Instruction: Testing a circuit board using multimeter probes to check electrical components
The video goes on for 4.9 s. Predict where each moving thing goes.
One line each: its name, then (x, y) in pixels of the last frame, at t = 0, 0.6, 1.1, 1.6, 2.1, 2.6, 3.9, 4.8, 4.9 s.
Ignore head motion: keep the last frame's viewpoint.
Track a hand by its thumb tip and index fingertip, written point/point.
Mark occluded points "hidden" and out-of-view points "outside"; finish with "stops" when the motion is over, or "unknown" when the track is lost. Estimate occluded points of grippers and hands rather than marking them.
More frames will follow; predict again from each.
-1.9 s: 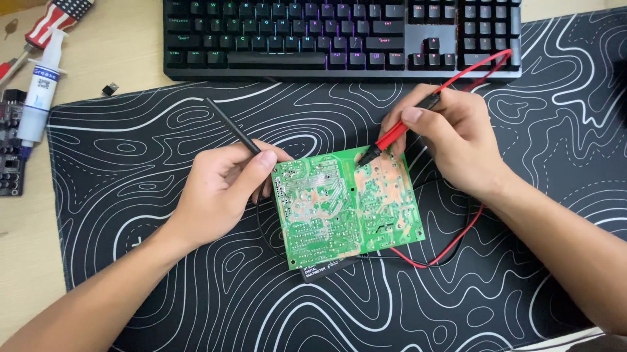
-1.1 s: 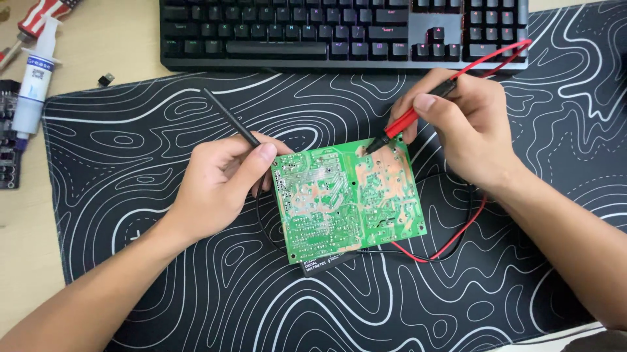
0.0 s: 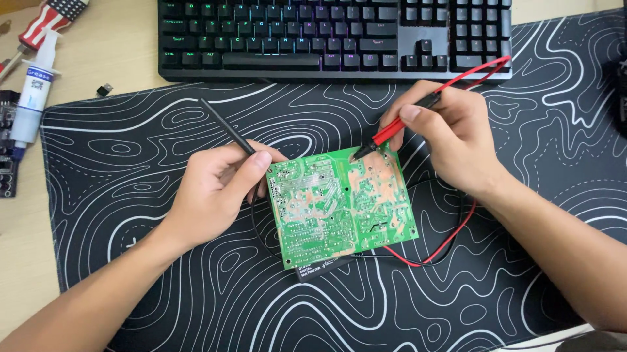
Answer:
red multimeter probe: (391, 130) (393, 127) (392, 133) (397, 125) (390, 131) (394, 130) (405, 123) (422, 119) (420, 120)
right hand: (404, 108)/(391, 123) (404, 105)/(390, 121) (402, 110)/(387, 128) (408, 103)/(396, 119) (402, 109)/(387, 125) (406, 106)/(392, 123) (418, 98)/(405, 114) (438, 94)/(427, 113) (436, 98)/(425, 115)

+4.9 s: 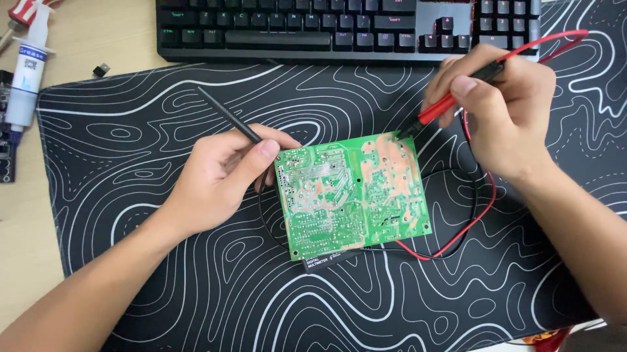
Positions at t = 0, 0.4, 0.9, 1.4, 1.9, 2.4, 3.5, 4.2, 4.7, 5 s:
red multimeter probe: (439, 107) (415, 124) (393, 157) (376, 179) (363, 198) (357, 222) (376, 201) (383, 194) (397, 188) (407, 183)
right hand: (459, 82)/(445, 101) (431, 98)/(417, 114) (407, 143)/(389, 147) (386, 180)/(367, 177) (374, 202)/(352, 197) (366, 228)/(345, 222) (388, 194)/(370, 202) (395, 183)/(377, 192) (406, 176)/(389, 187) (416, 166)/(405, 181)

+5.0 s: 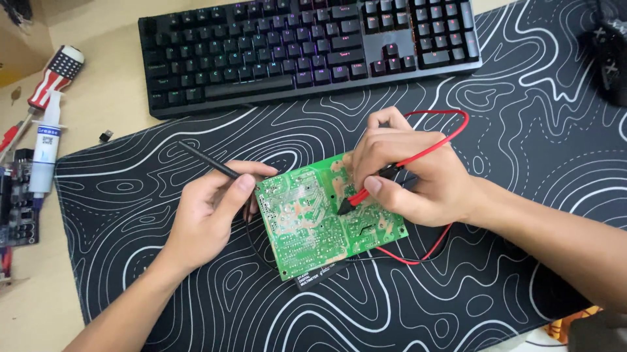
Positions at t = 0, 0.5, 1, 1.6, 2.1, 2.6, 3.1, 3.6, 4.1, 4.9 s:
red multimeter probe: (363, 194) (311, 233) (391, 173) (377, 157) (366, 158) (370, 141) (367, 138) (367, 142) (344, 174) (334, 167)
right hand: (366, 178)/(363, 192) (376, 165)/(368, 173) (393, 153)/(394, 166) (384, 150)/(382, 154) (376, 152)/(374, 154) (382, 122)/(375, 130) (378, 115)/(369, 126) (374, 118)/(367, 133) (355, 159)/(342, 164) (346, 159)/(332, 158)

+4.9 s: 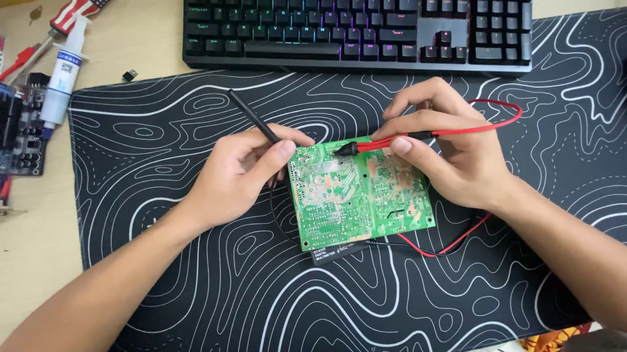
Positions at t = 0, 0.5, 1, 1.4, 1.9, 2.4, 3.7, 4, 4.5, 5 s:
red multimeter probe: (379, 144) (378, 147) (374, 153) (368, 166) (366, 179) (369, 187) (368, 187) (373, 183) (380, 176) (388, 175)
right hand: (395, 137)/(378, 134) (392, 145)/(376, 139) (388, 153)/(366, 146) (381, 169)/(360, 159) (379, 179)/(358, 174) (381, 181)/(360, 185) (381, 180)/(362, 183) (386, 176)/(368, 178) (392, 168)/(375, 171) (400, 160)/(386, 170)

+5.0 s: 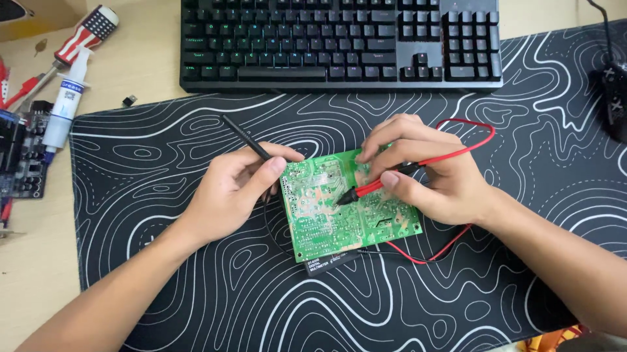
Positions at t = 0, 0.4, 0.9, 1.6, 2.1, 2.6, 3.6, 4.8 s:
red multimeter probe: (372, 186) (378, 182) (390, 174) (404, 168) (411, 167) (418, 163) (448, 137) hidden
left hand: (281, 162)/(301, 162) (281, 163)/(301, 160) (279, 159)/(299, 159) (278, 157)/(298, 157) (278, 158)/(298, 160) (277, 158)/(298, 163) (222, 131)/(229, 107) (323, 230)/(319, 213)
right hand: (383, 172)/(370, 181) (387, 165)/(373, 175) (399, 155)/(384, 170) (415, 150)/(402, 152) (414, 148)/(403, 150) (417, 139)/(410, 140) (435, 103)/(420, 86) (615, 87)/(619, 77)

